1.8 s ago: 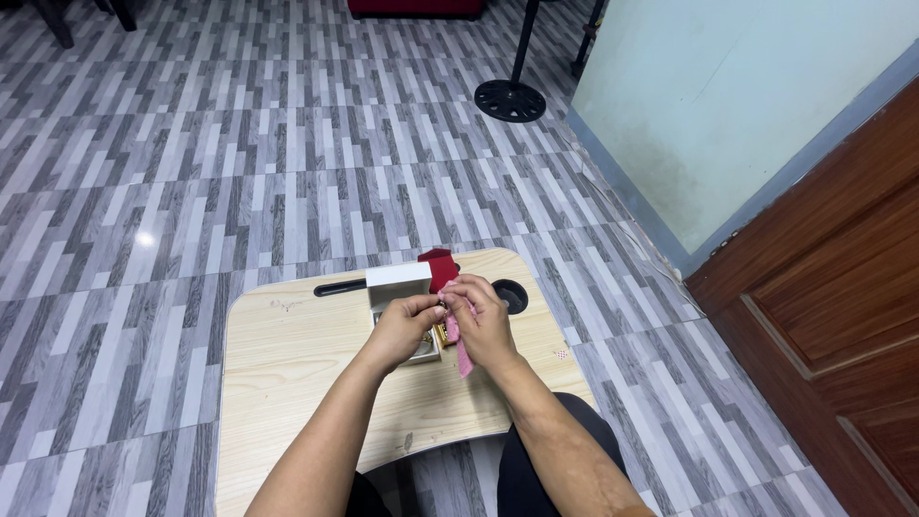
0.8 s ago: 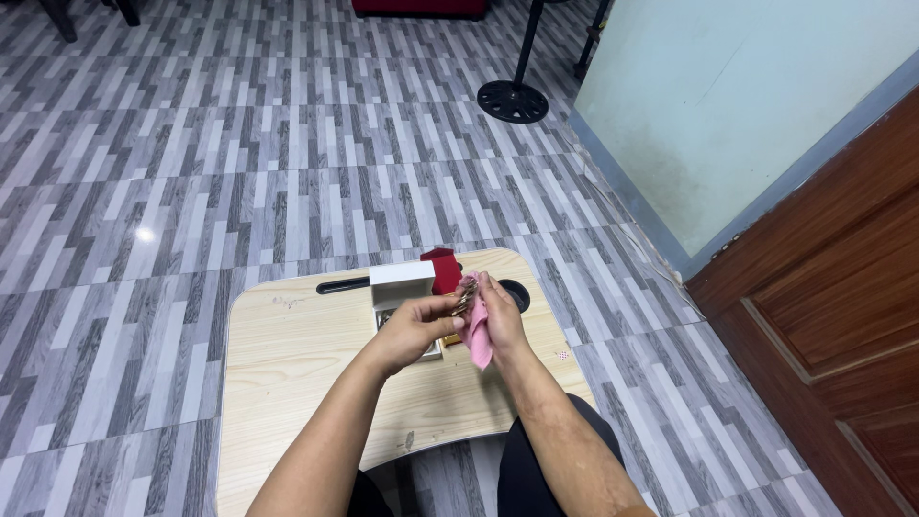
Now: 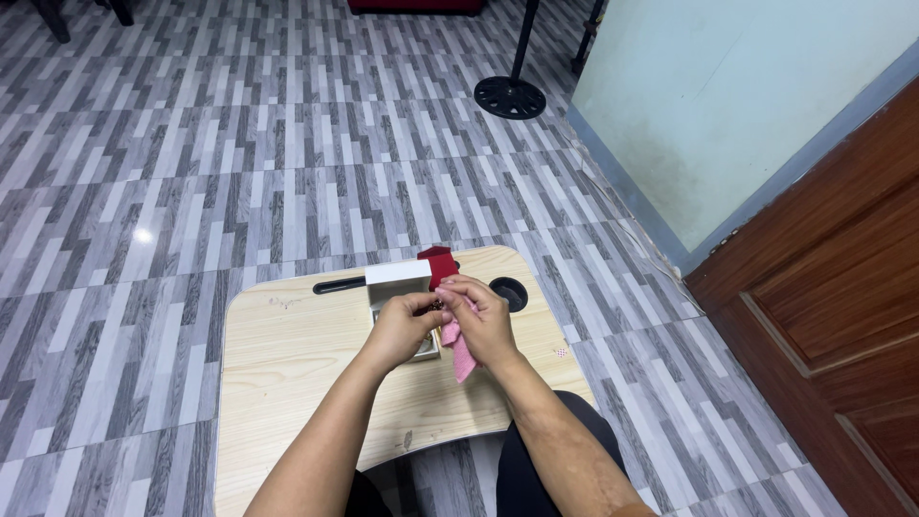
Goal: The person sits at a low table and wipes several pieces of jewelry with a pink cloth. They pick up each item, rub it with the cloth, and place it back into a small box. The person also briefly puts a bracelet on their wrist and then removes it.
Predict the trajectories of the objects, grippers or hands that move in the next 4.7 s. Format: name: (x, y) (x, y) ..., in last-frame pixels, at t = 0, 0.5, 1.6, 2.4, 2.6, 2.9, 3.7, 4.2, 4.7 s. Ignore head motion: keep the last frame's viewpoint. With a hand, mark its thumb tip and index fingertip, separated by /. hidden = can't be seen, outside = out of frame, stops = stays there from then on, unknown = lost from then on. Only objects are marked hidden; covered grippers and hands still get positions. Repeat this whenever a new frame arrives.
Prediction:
pink cloth: (459, 348) (469, 328) (471, 352) (477, 339) (467, 344) (480, 307) (483, 332) (479, 313) (443, 298)
dark and gold beaded bracelet: (438, 303) (449, 289) (452, 318) (457, 288) (451, 281) (461, 308) (471, 292) (464, 296) (454, 308)
left hand: (447, 315)/(448, 301) (445, 309)/(451, 290) (467, 324)/(466, 314) (463, 302)/(465, 296) (457, 298)/(459, 290) (462, 307)/(461, 294) (459, 304)/(468, 290) (456, 307)/(463, 297) (451, 313)/(452, 308)
right hand: (445, 295)/(443, 288) (474, 277)/(455, 280) (476, 323)/(459, 303) (471, 308)/(478, 283) (467, 306)/(455, 293) (476, 294)/(475, 278) (486, 290)/(472, 284) (487, 281)/(477, 271) (450, 306)/(444, 296)

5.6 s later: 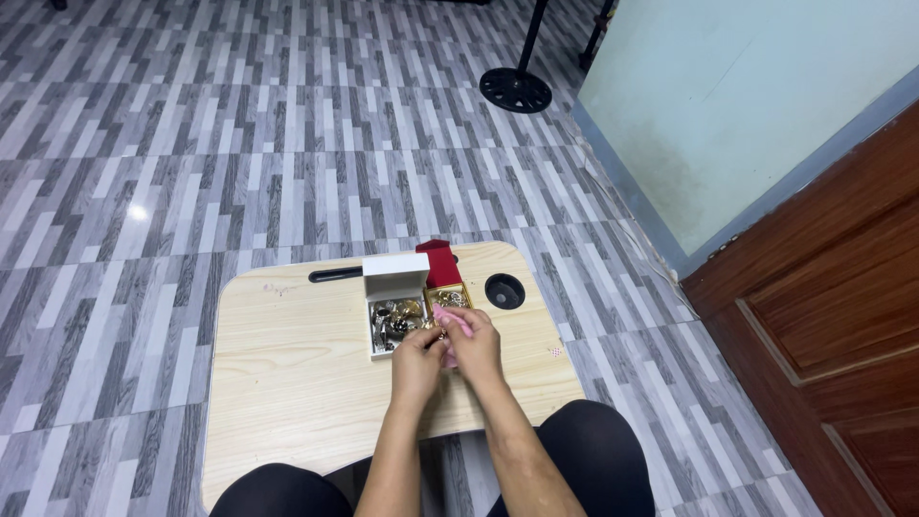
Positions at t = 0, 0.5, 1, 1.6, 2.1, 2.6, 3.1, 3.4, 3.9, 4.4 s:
pink cloth: (452, 330) (455, 347) (425, 331) (452, 348) (456, 348) (437, 333) (450, 348) (456, 348) (436, 333) (452, 349)
left hand: (443, 342)/(440, 329) (445, 344)/(444, 330) (420, 334)/(420, 324) (437, 350)/(440, 336) (434, 344)/(438, 327) (428, 338)/(425, 329) (433, 335)/(431, 324) (445, 339)/(437, 329) (428, 340)/(428, 331) (437, 341)/(429, 327)
right hand: (447, 317)/(447, 310) (465, 308)/(457, 303) (418, 330)/(414, 320) (457, 305)/(449, 305) (463, 306)/(455, 299) (424, 329)/(422, 319) (465, 310)/(449, 306) (469, 305)/(456, 300) (423, 330)/(420, 318) (461, 307)/(445, 306)

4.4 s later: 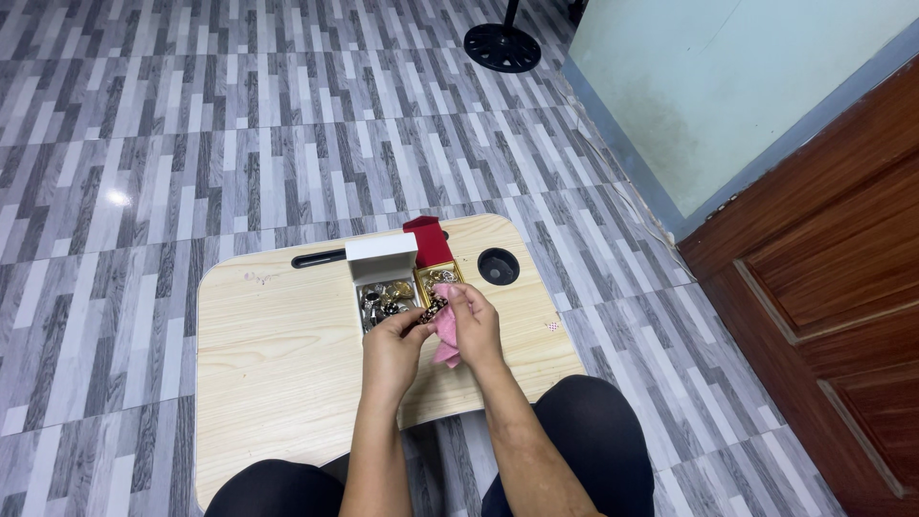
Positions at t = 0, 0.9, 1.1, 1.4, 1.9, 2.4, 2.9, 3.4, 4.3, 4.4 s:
pink cloth: (447, 330) (443, 328) (419, 305) (445, 332) (448, 334) (455, 327) (442, 330) (452, 334) (430, 327) (430, 327)
dark and gold beaded bracelet: (432, 309) (430, 315) (430, 314) (431, 312) (437, 288) (442, 303) (441, 299) (441, 294) hidden hidden
right hand: (453, 286)/(436, 286) (440, 302)/(434, 297) (420, 310)/(413, 303) (448, 294)/(438, 294) (467, 289)/(444, 290) (461, 289)/(450, 283) (430, 304)/(424, 297) (465, 287)/(446, 282) (423, 309)/(417, 300) (424, 312)/(418, 305)

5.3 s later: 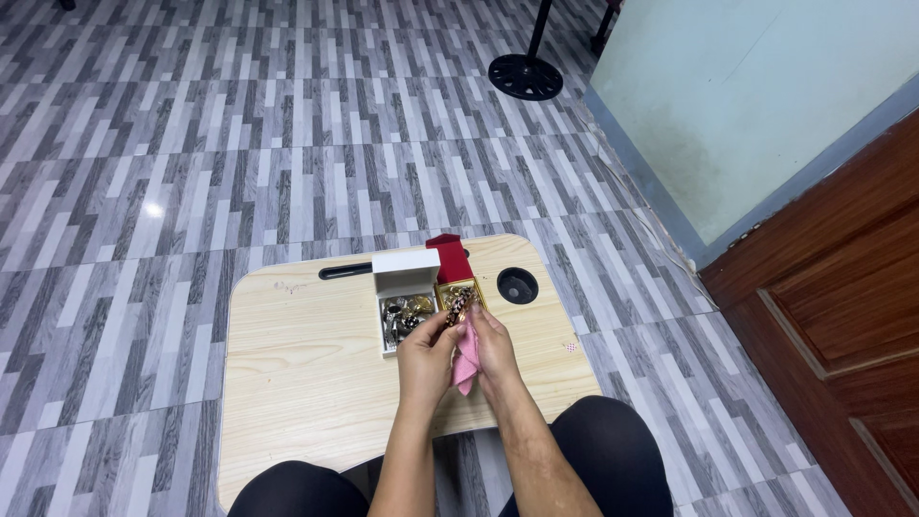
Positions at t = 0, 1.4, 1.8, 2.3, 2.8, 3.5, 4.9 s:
pink cloth: (465, 359) (470, 355) (468, 356) (459, 341) (476, 346) (467, 354) (476, 358)
dark and gold beaded bracelet: (458, 306) (466, 312) (462, 313) (467, 315) (472, 317) (458, 317) (472, 319)
right hand: (477, 306)/(458, 308) (483, 302)/(464, 301) (474, 310)/(467, 298) (452, 331)/(446, 321) (493, 306)/(471, 306) (469, 313)/(462, 315) (486, 313)/(468, 314)

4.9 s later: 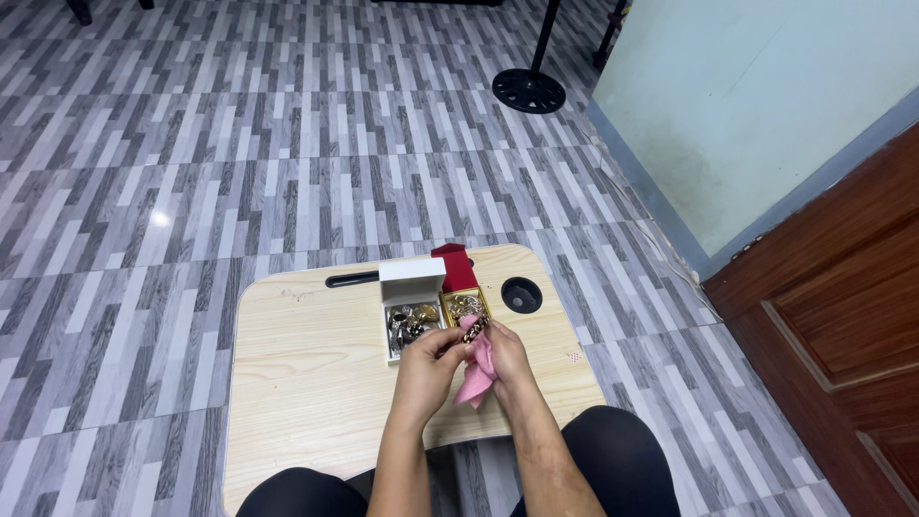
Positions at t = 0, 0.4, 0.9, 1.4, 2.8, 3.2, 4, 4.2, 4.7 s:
pink cloth: (478, 368) (477, 360) (459, 374) (468, 365) (469, 365) (465, 373) (461, 379) (468, 372) (475, 368)
dark and gold beaded bracelet: (474, 329) (468, 330) (463, 331) (459, 332) (463, 334) (461, 328) (460, 339) (459, 342) (466, 318)
left hand: (468, 347)/(465, 334) (469, 350)/(462, 337) (450, 342)/(447, 337) (461, 345)/(451, 339) (463, 348)/(455, 341) (464, 343)/(462, 340) (452, 347)/(450, 343) (459, 352)/(453, 342) (460, 340)/(461, 326)
right hand: (488, 323)/(470, 324) (489, 313)/(472, 314) (449, 339)/(442, 333) (471, 319)/(460, 315) (477, 317)/(462, 313) (472, 326)/(459, 321) (451, 339)/(441, 331) (467, 327)/(455, 323) (482, 323)/(470, 324)

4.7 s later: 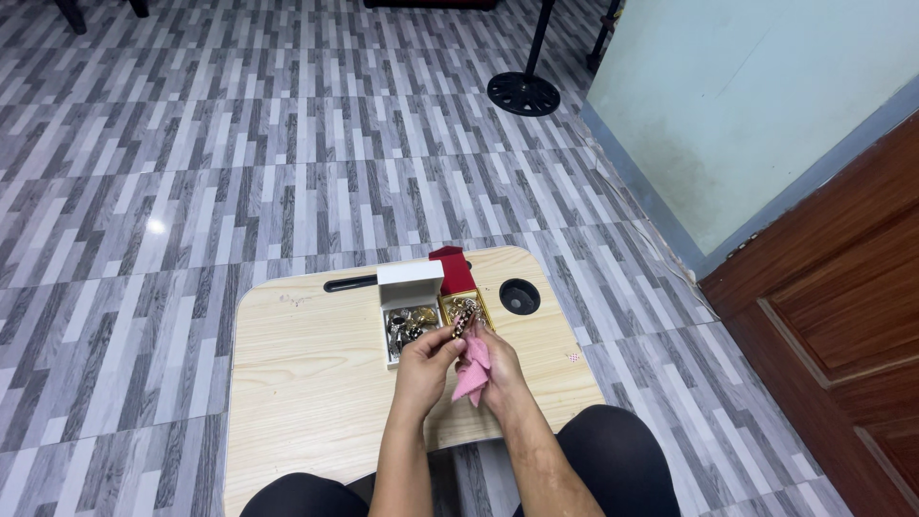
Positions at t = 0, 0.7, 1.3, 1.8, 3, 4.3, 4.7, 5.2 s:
pink cloth: (474, 369) (460, 378) (477, 363) (477, 362) (467, 365) (458, 351) (474, 366) (476, 365)
dark and gold beaded bracelet: (465, 319) (467, 325) (468, 331) (470, 323) (459, 322) (449, 342) (468, 327) (463, 321)
right hand: (481, 323)/(469, 325) (452, 336)/(444, 328) (490, 314)/(473, 313) (493, 317)/(480, 312) (481, 322)/(464, 319) (454, 330)/(452, 315) (486, 315)/(466, 312) (480, 320)/(472, 307)

